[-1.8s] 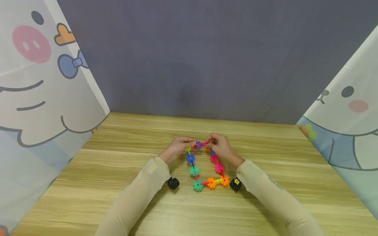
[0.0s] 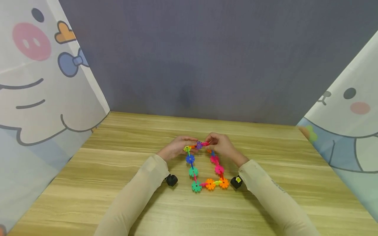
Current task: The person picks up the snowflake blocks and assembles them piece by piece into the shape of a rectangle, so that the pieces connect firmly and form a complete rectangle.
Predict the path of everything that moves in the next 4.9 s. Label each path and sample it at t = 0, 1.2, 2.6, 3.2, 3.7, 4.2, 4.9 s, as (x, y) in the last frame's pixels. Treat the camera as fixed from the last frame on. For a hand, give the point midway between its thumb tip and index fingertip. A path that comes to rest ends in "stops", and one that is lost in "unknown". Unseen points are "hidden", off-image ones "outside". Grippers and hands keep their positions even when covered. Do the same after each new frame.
multicolored snowflake block rectangle: (205, 167) (202, 168) (203, 166) (202, 166) (201, 166) (200, 168) (199, 159)
left hand: (197, 143) (195, 142) (199, 142) (199, 142) (198, 141) (198, 142) (190, 135)
right hand: (206, 147) (207, 148) (205, 143) (206, 139) (204, 139) (203, 142) (218, 140)

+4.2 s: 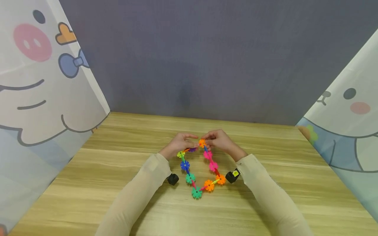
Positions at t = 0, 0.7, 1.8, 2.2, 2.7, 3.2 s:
multicolored snowflake block rectangle: (200, 168) (199, 159) (198, 143) (199, 144) (193, 148) (182, 155)
left hand: (198, 143) (189, 135) (180, 129) (178, 133) (169, 139) (157, 148)
right hand: (203, 142) (218, 140) (222, 146) (223, 145) (215, 148) (205, 152)

